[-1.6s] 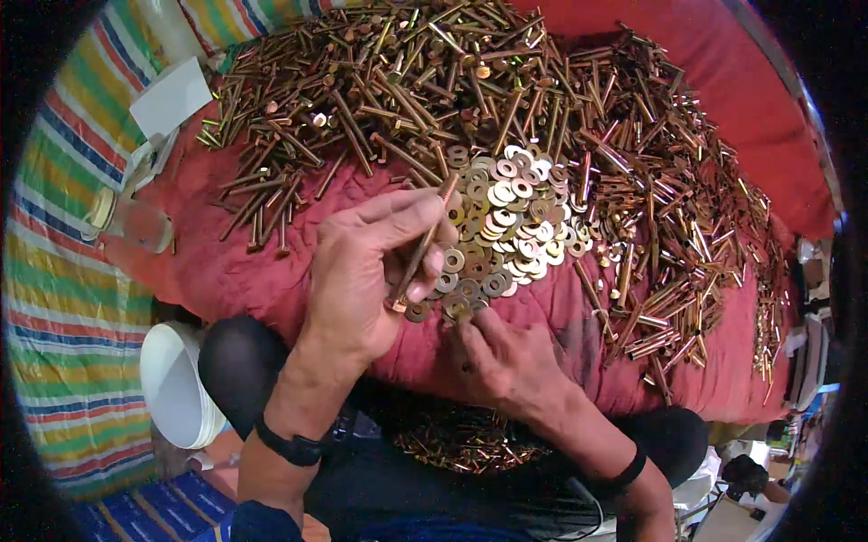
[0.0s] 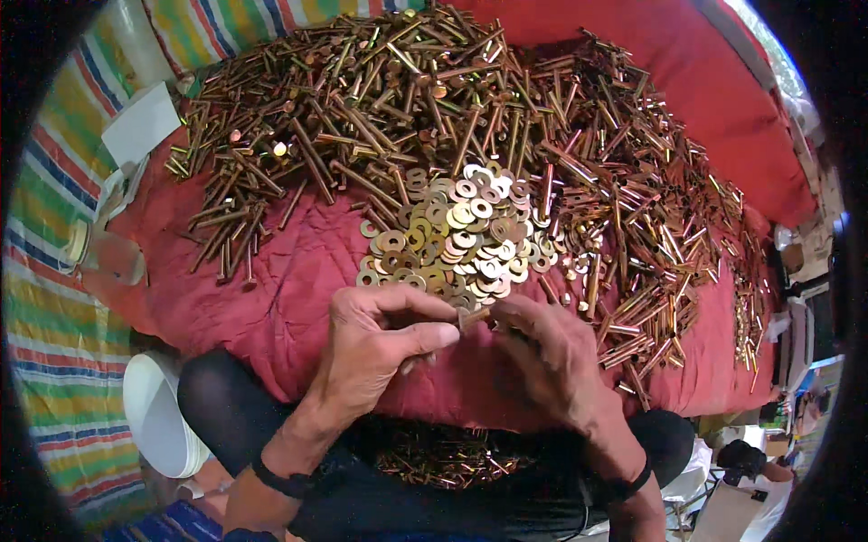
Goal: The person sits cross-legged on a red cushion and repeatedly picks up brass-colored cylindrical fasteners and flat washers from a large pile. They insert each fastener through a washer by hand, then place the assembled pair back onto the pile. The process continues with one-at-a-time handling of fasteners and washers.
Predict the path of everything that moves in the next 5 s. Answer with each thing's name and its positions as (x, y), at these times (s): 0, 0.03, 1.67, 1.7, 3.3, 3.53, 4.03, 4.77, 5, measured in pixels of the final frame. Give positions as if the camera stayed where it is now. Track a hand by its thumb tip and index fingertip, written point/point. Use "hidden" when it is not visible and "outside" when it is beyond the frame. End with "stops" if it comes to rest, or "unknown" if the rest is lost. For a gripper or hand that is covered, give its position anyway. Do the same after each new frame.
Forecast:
long brass bolt: (441, 325) (441, 327) (480, 355) (480, 355) (455, 349) (456, 354) (463, 357) (471, 386) (474, 376)
flat brass washer: (462, 322) (464, 325) (494, 351) (495, 352) hidden hidden hidden hidden hidden
brass sleeve tube: hidden hidden (550, 313) (551, 312) (468, 337) (469, 340) (481, 348) (485, 382) (488, 374)
small brass cone nut: hidden hidden hidden hidden hidden hidden (543, 328) (531, 372) (528, 370)
left hand: (451, 332)/(453, 317) (453, 336)/(454, 321) (480, 359)/(481, 342) (480, 359)/(481, 342) (468, 330)/(483, 336) (470, 329)/(478, 327) (483, 342)/(478, 350) (495, 375)/(484, 385) (505, 384)/(491, 376)
right hand: (501, 340)/(502, 288) (504, 341)/(499, 296) (585, 284)/(586, 245) (585, 285)/(586, 245) (570, 311)/(561, 291) (570, 295)/(571, 281) (554, 328)/(536, 313) (529, 387)/(528, 363) (531, 368)/(536, 366)

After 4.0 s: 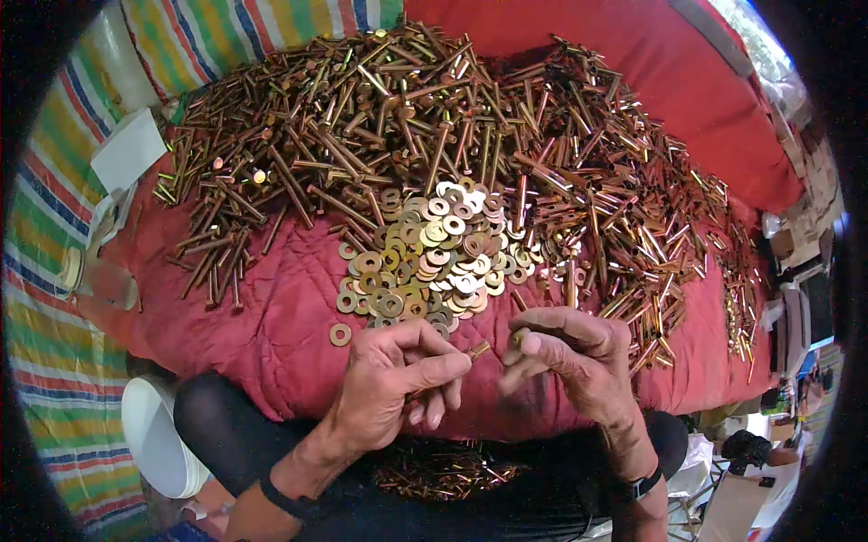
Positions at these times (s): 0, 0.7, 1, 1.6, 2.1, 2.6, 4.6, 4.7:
long brass bolt: (441, 371) (451, 399) (454, 389) (448, 389) (452, 387) (481, 445) (416, 330) (416, 330)
brass sleeve tube: (458, 362) (464, 394) (467, 387) (464, 387) (465, 386) (487, 448) hidden hidden
small brass cone nut: (519, 339) (509, 383) (507, 380) (499, 381) (502, 378) (506, 457) hidden hidden
left hand: (459, 356)/(456, 364) (473, 387)/(463, 397) (484, 396)/(471, 389) (477, 392)/(467, 393) (476, 392)/(465, 395) (505, 416)/(503, 402) (414, 336)/(408, 333) (416, 338)/(411, 334)
right hand: (529, 339)/(513, 325) (508, 397)/(505, 375) (510, 379)/(515, 376) (503, 396)/(503, 369) (500, 400)/(504, 375) (576, 295)/(582, 293) (489, 293)/(492, 292) (491, 297)/(495, 296)

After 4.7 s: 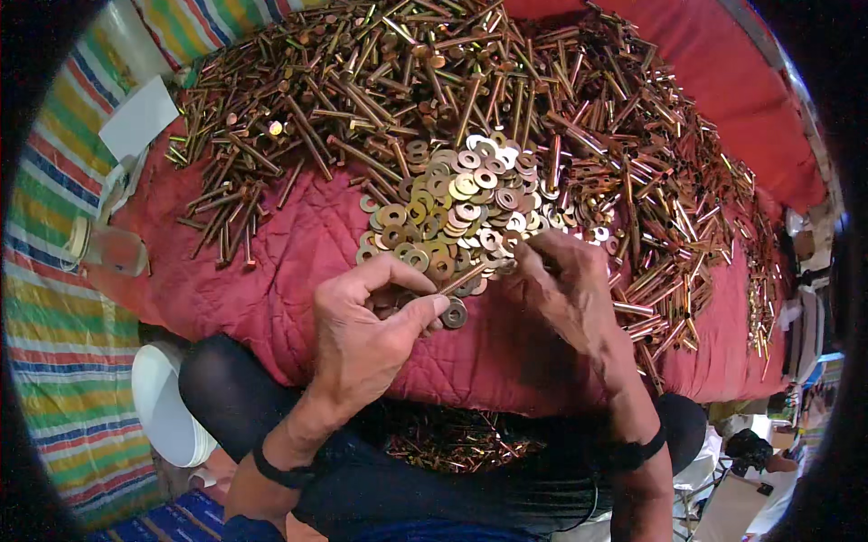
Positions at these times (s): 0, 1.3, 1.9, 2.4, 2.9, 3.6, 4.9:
long brass bolt: (445, 290) (488, 341) (503, 351) (476, 348) (465, 338) (464, 335) (464, 356)
flat brass washer: hidden (511, 334) (526, 344) hidden hidden hidden hidden
brass sleeve tube: hidden hidden (581, 323) (499, 346) (487, 335) (486, 330) (482, 352)
left hand: (441, 299)/(436, 294) (482, 351)/(484, 338) (496, 351)/(491, 344) (488, 354)/(506, 340) (471, 341)/(481, 328) (479, 334)/(483, 333) (489, 362)/(485, 347)
right hand: (522, 259)/(525, 258) (573, 314)/(571, 317) (626, 257)/(589, 275) (509, 325)/(510, 277) (570, 249)/(577, 236) (557, 300)/(535, 279) (522, 349)/(533, 333)

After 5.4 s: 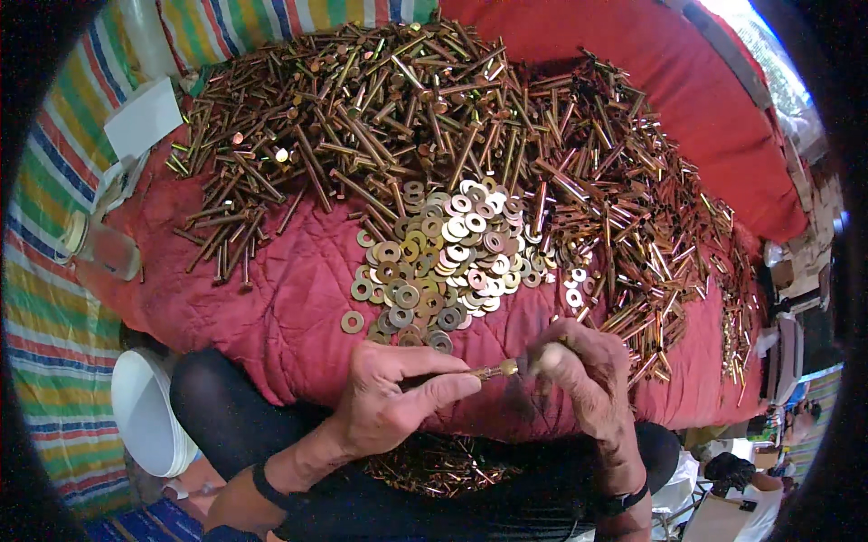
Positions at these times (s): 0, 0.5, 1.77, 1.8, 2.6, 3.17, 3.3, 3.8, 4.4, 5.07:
long brass bolt: hidden hidden hidden hidden hidden hidden hidden (429, 285) (444, 324) (472, 351)
flat brass washer: hidden hidden (441, 340) (441, 340) (447, 335) hidden hidden hidden hidden (503, 330)
brass sleeve tube: hidden hidden hidden hidden hidden hidden hidden hidden (490, 356) (529, 352)
left hand: (470, 384)/(469, 375) (473, 390)/(475, 380) (280, 251)/(266, 234) (283, 249)/(269, 234) (297, 240)/(283, 234) (316, 223)/(310, 217) (321, 217)/(314, 207) (410, 294)/(424, 279) (466, 321)/(472, 308) (471, 361)/(482, 333)
right hand: (534, 356)/(540, 369) (512, 383)/(516, 375) (599, 267)/(611, 259) (599, 266)/(609, 258) (451, 359)/(456, 333) (477, 361)/(488, 363) (486, 355)/(489, 353) (537, 318)/(531, 289) (474, 375)/(463, 342) (511, 353)/(507, 319)

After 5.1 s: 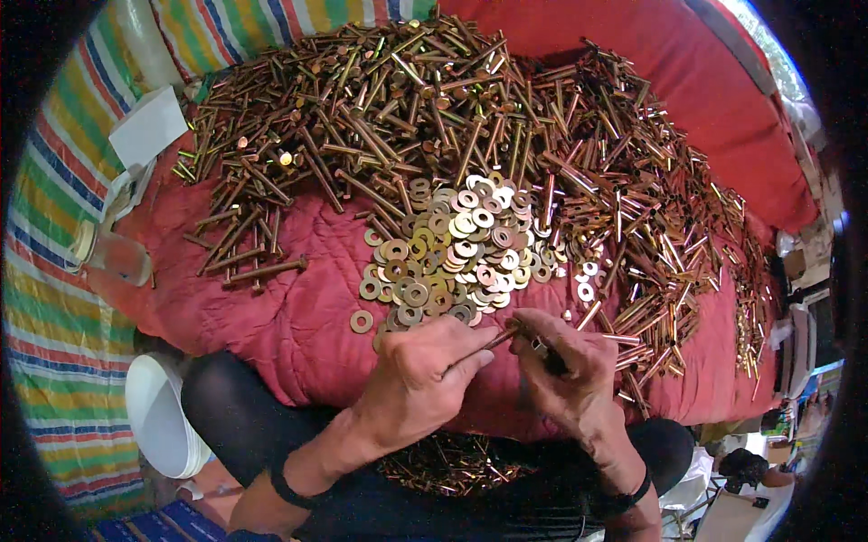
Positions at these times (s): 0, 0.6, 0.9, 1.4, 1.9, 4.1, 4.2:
long brass bolt: (481, 348) (509, 372) (482, 363) (492, 352) (494, 355) (522, 378) (520, 378)
flat brass washer: (514, 327) (525, 369) (489, 360) hidden hidden hidden hidden
brass sleeve tube: (540, 348) (575, 338) (547, 330) (515, 343) (509, 347) (538, 376) (536, 376)
left hand: (482, 359)/(492, 330) (515, 383)/(518, 366) (478, 364)/(487, 356) (490, 360)/(500, 341) (506, 365)/(511, 335) (541, 392)/(554, 361) (540, 390)/(554, 358)
right hand: (522, 350)/(517, 316) (631, 278)/(577, 275) (535, 303)/(542, 289) (563, 304)/(552, 292) (586, 287)/(578, 286) (579, 219)/(558, 195) (576, 213)/(550, 189)

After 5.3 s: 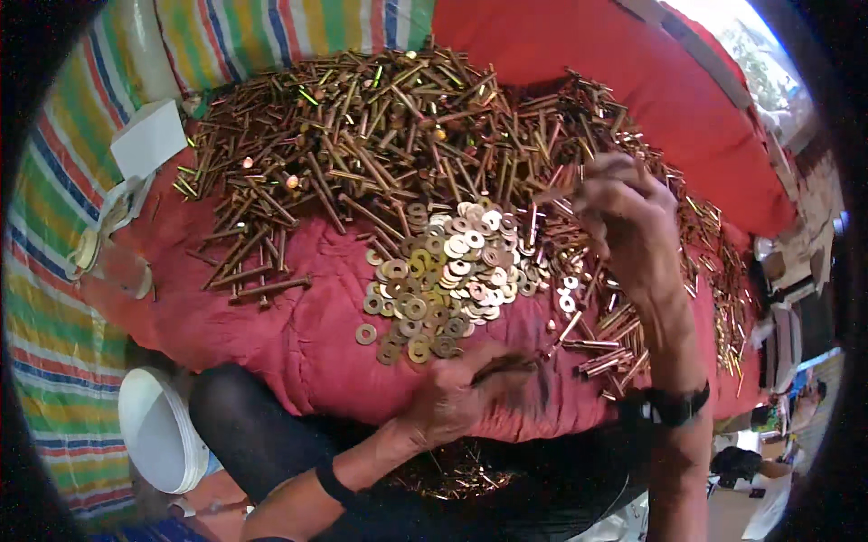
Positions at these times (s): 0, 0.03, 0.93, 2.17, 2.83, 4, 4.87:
long brass bolt: (502, 364) (501, 366) (491, 388) (509, 412) (498, 388) (515, 404) (517, 405)
brass sleeve tube: (515, 362) (515, 363) (508, 385) (523, 414) (516, 387) (531, 405) (533, 407)
brass sleeve tube: (559, 194) (571, 202) (551, 392) hidden (584, 410) (563, 414) (561, 417)
left hand: (513, 380)/(521, 357) (512, 379)/(520, 357) (511, 398)/(512, 379) (516, 415)/(534, 403) (517, 403)/(522, 382) (517, 408)/(507, 397) (508, 402)/(505, 389)
right hand: (594, 190)/(591, 181) (607, 210)/(605, 198) (562, 413)/(569, 385) (578, 453)/(585, 420) (590, 426)/(599, 406) (573, 438)/(575, 413) (560, 437)/(571, 417)

